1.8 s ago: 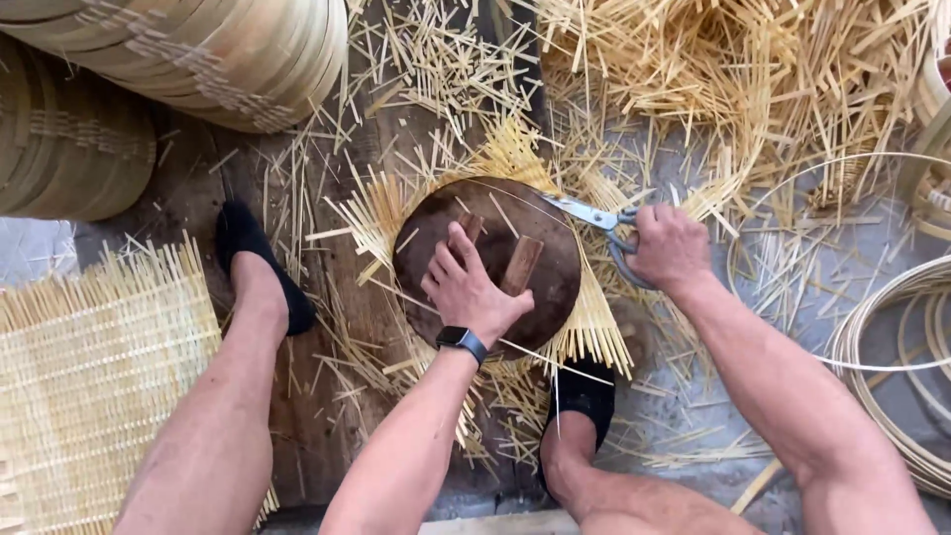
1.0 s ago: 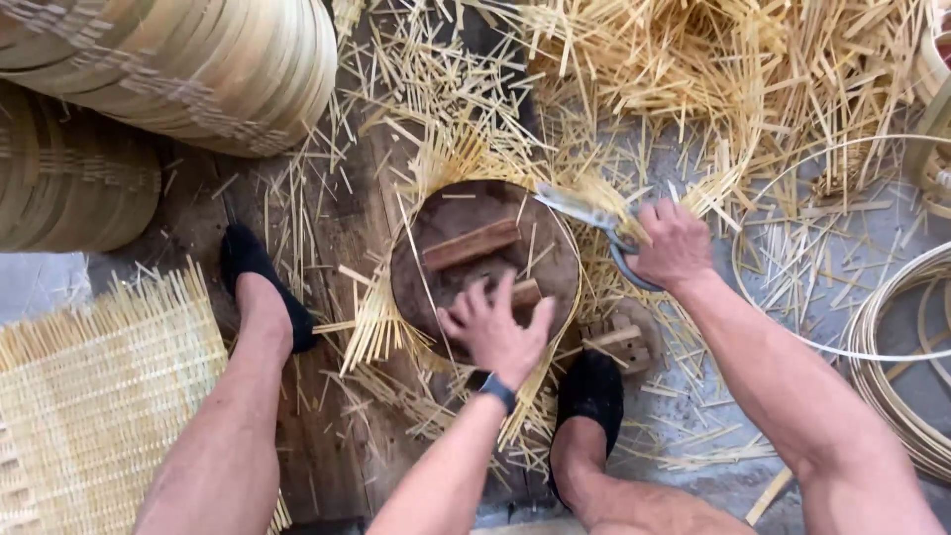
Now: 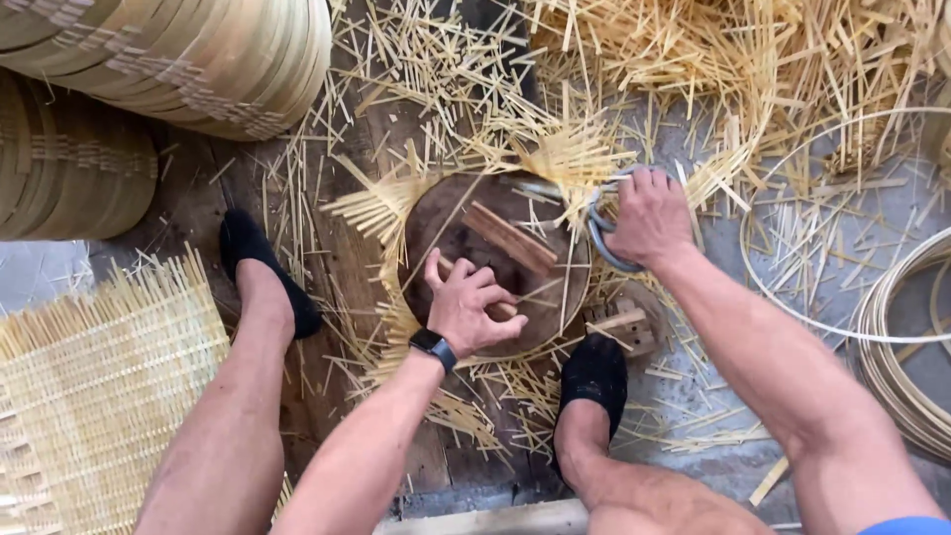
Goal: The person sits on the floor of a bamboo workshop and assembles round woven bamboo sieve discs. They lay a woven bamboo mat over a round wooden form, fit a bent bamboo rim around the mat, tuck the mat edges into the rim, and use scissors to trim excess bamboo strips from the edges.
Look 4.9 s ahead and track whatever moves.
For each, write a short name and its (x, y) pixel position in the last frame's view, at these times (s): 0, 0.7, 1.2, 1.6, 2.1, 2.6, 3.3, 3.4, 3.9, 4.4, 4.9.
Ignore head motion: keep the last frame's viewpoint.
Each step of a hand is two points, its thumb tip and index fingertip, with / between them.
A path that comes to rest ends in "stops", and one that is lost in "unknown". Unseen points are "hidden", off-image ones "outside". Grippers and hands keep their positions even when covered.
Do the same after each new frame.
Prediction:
metal scissors: (591, 208) (607, 212) (597, 199) (590, 205) (581, 191) (599, 206) (596, 214) (605, 219) (617, 197) (671, 211) (671, 211)
round wooden form with two handles: (495, 265) (494, 261) (502, 270) (496, 272) (489, 260) (496, 270) (491, 280) (487, 284) (495, 282) stops
round woven bamboo sieve disc: (495, 265) (494, 261) (502, 270) (496, 272) (489, 260) (496, 270) (491, 280) (487, 284) (495, 282) stops
left hand: (522, 320)/(505, 306) (552, 294)/(491, 229) (532, 330)/(514, 243) (498, 343)/(518, 259) (520, 245)/(494, 218) (547, 274)/(527, 244) (552, 309)/(529, 282) (552, 302)/(530, 275) (544, 293)/(498, 226) (542, 193)/(529, 181) (525, 195)/(512, 193)
right hand: (607, 221)/(631, 196) (624, 224)/(649, 212) (617, 212)/(631, 186) (620, 216)/(627, 197) (605, 219)/(622, 189) (629, 220)/(634, 210) (622, 217)/(616, 198) (627, 220)/(623, 211) (638, 207)/(645, 205) (597, 264)/(606, 257) (581, 274)/(594, 270)

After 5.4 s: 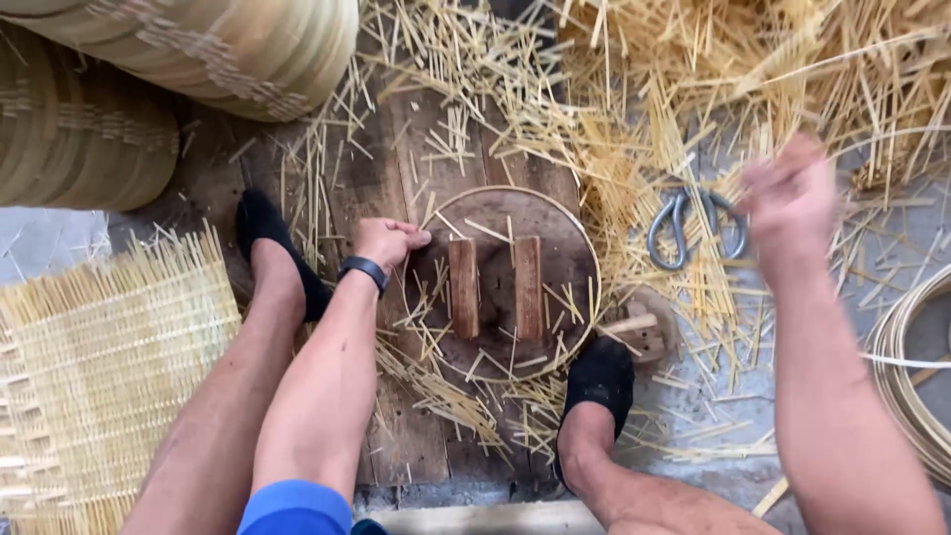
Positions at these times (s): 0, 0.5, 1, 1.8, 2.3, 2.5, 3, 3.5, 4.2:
round wooden form with two handles: (501, 282) (500, 273) (505, 232) (508, 201) (537, 140) (517, 137) (513, 150) (520, 148) (535, 144)
round woven bamboo sieve disc: (501, 282) (500, 273) (504, 232) (479, 187) (536, 111) (504, 99) (500, 115) (510, 111) (536, 95)
left hand: (427, 234)/(418, 228) (417, 283)/(408, 283) (487, 325)/(476, 321) (470, 285)/(441, 275) (488, 156)/(466, 103) (465, 147)/(423, 81) (370, 183)/(370, 173) (435, 169)/(435, 135) (472, 116)/(476, 85)
right hand: (731, 189)/(738, 176) (587, 295)/(594, 294) (593, 268)/(601, 263) (505, 208)/(541, 176) (516, 183)/(512, 159) (495, 167)/(498, 149) (526, 153)/(518, 143) (523, 157)/(513, 147) (522, 181)/(515, 163)

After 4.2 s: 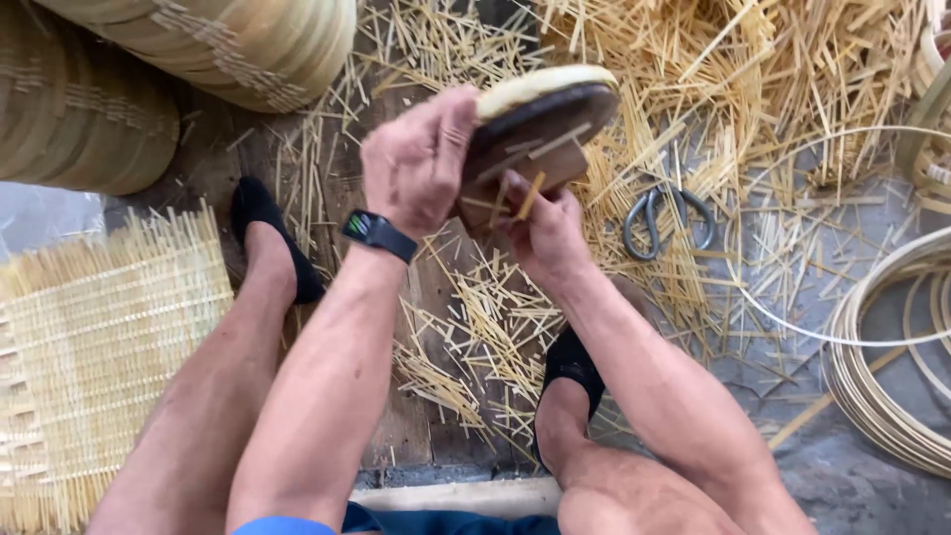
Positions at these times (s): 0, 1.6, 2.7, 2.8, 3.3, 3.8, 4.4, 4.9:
round wooden form with two handles: (528, 141) hidden (465, 201) (465, 201) (465, 201) (465, 201) (465, 201) hidden
round woven bamboo sieve disc: (528, 92) (469, 207) hidden hidden hidden hidden hidden hidden
square woven bamboo mat: (101, 357) (101, 357) (101, 357) (101, 357) (101, 357) (101, 357) outside (487, 230)
left hand: (472, 110)/(475, 89) (532, 319)/(539, 283) outside outside outside (98, 45)/outside (201, 266)/(149, 225) (411, 336)/(448, 297)
right hand: (516, 178)/(509, 165) (541, 348)/(546, 345) (538, 339)/(536, 334) (541, 339)/(538, 335) (546, 337)/(543, 333) (548, 337)/(546, 331) (547, 309)/(555, 304) (556, 311)/(564, 275)

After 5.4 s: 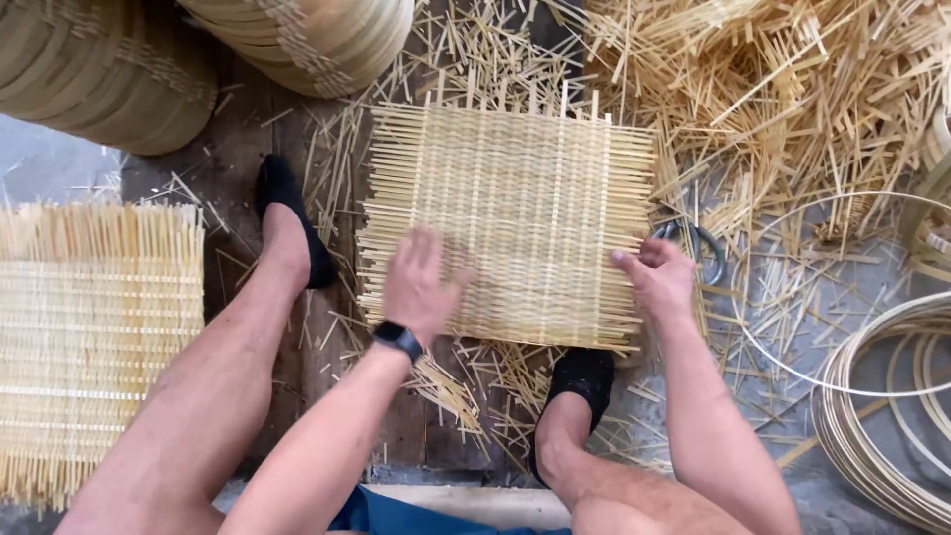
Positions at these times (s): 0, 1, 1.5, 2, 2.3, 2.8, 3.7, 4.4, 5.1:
square woven bamboo mat: (508, 223) (511, 203) (521, 208) (526, 216) stops
thin bamboo rim hoop: (862, 293) (862, 293) outside (705, 336) (668, 382) (601, 301) (524, 222) (520, 224) (526, 220)
left hand: (473, 273)/(436, 229) (520, 320)/(546, 258) (543, 317)/(557, 240) (528, 198)/(554, 238) (512, 228)/(504, 280) (395, 166)/(431, 189) (422, 216)/(418, 203) (430, 233)/(423, 222) (436, 230)/(430, 223)
right hand: (617, 256)/(642, 241) (754, 323)/(781, 311) outside outside (925, 200)/(872, 259) (865, 238)/(814, 207) (636, 219)/(640, 205) (617, 230)/(624, 219) (627, 237)/(633, 228)

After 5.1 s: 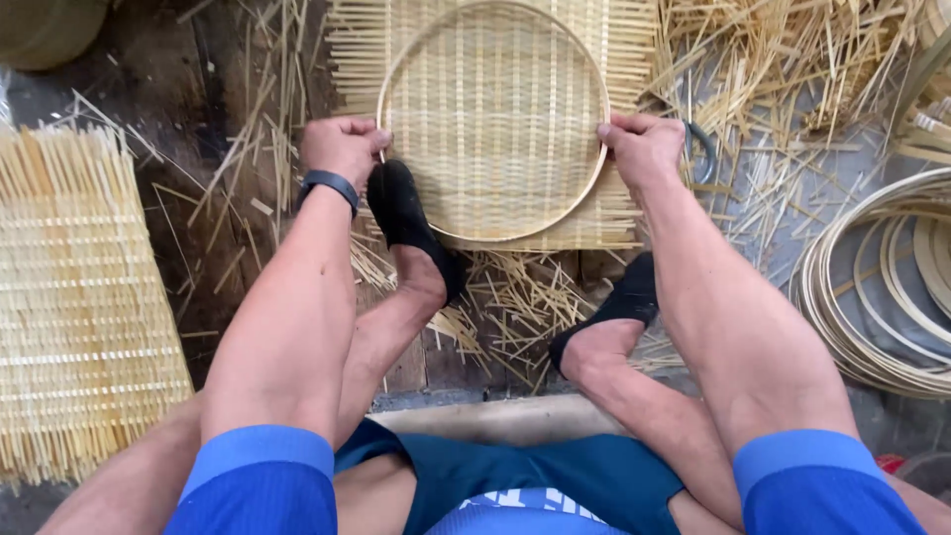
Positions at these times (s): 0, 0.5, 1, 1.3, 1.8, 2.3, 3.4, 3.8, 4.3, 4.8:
square woven bamboo mat: (493, 116) (493, 116) (508, 117) (501, 106) (501, 119) (505, 122) (488, 122) (488, 122) (506, 42) (494, 178)
thin bamboo rim hoop: (493, 120) (491, 117) (510, 103) (508, 99) (507, 99) (514, 110) (488, 124) (488, 124) (506, 50) hidden
left hand: (386, 140)/(378, 133) (384, 118)/(375, 109) (505, 7)/(494, 9) (495, 10)/outside outside/(479, 16) (500, 0)/(478, 27) (377, 69)/(369, 69) (360, 103)/(356, 105) (300, 67)/(329, 48) (360, 174)/(371, 160)
right hand: (600, 135)/(607, 124) (587, 127)/(611, 95) (456, 241)/(461, 173) (457, 225)/(455, 170) (526, 6)/(532, 18) (565, 28)/(557, 62) (678, 125)/(681, 118) (641, 199)/(641, 181) (669, 107)/(633, 114) (622, 147)/(589, 140)

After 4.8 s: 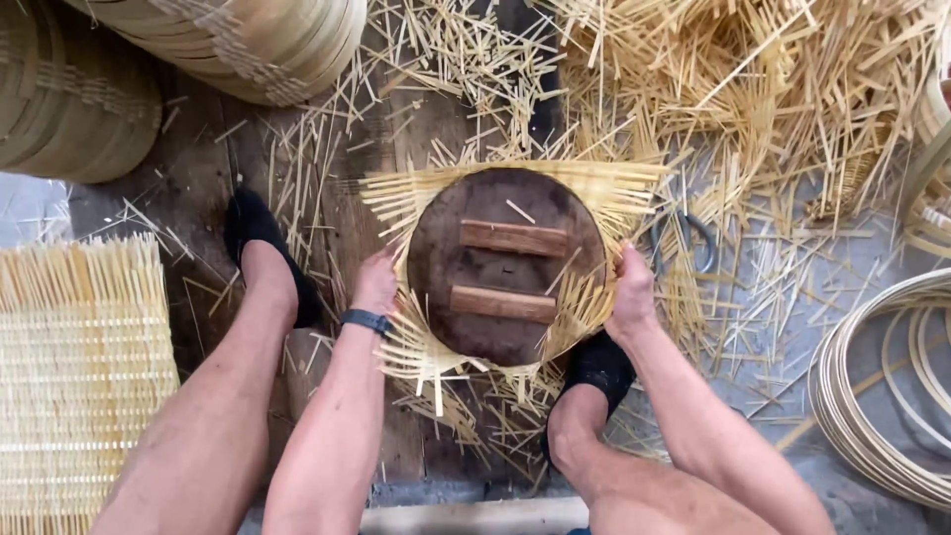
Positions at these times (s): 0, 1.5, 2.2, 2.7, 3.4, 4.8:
metal scissors: (681, 230) (685, 275) (605, 264) (601, 236) (608, 230) (718, 239)
round wooden form with two handles: (505, 266) (469, 259) (483, 263) (486, 265) (494, 272) (510, 263)
square woven bamboo mat: (505, 266) (470, 259) (484, 263) (487, 265) (494, 272) (510, 262)
left hand: (387, 254)/(398, 241) (515, 266)/(478, 239) (532, 263)/(432, 221) (528, 274)/(443, 213) (528, 300)/(469, 208) (555, 285)/(498, 198)
right hand: (627, 243)/(595, 235) (654, 308)/(676, 304) (607, 284)/(631, 264) (621, 255)/(634, 230) (629, 250)/(641, 232) (711, 259)/(716, 246)

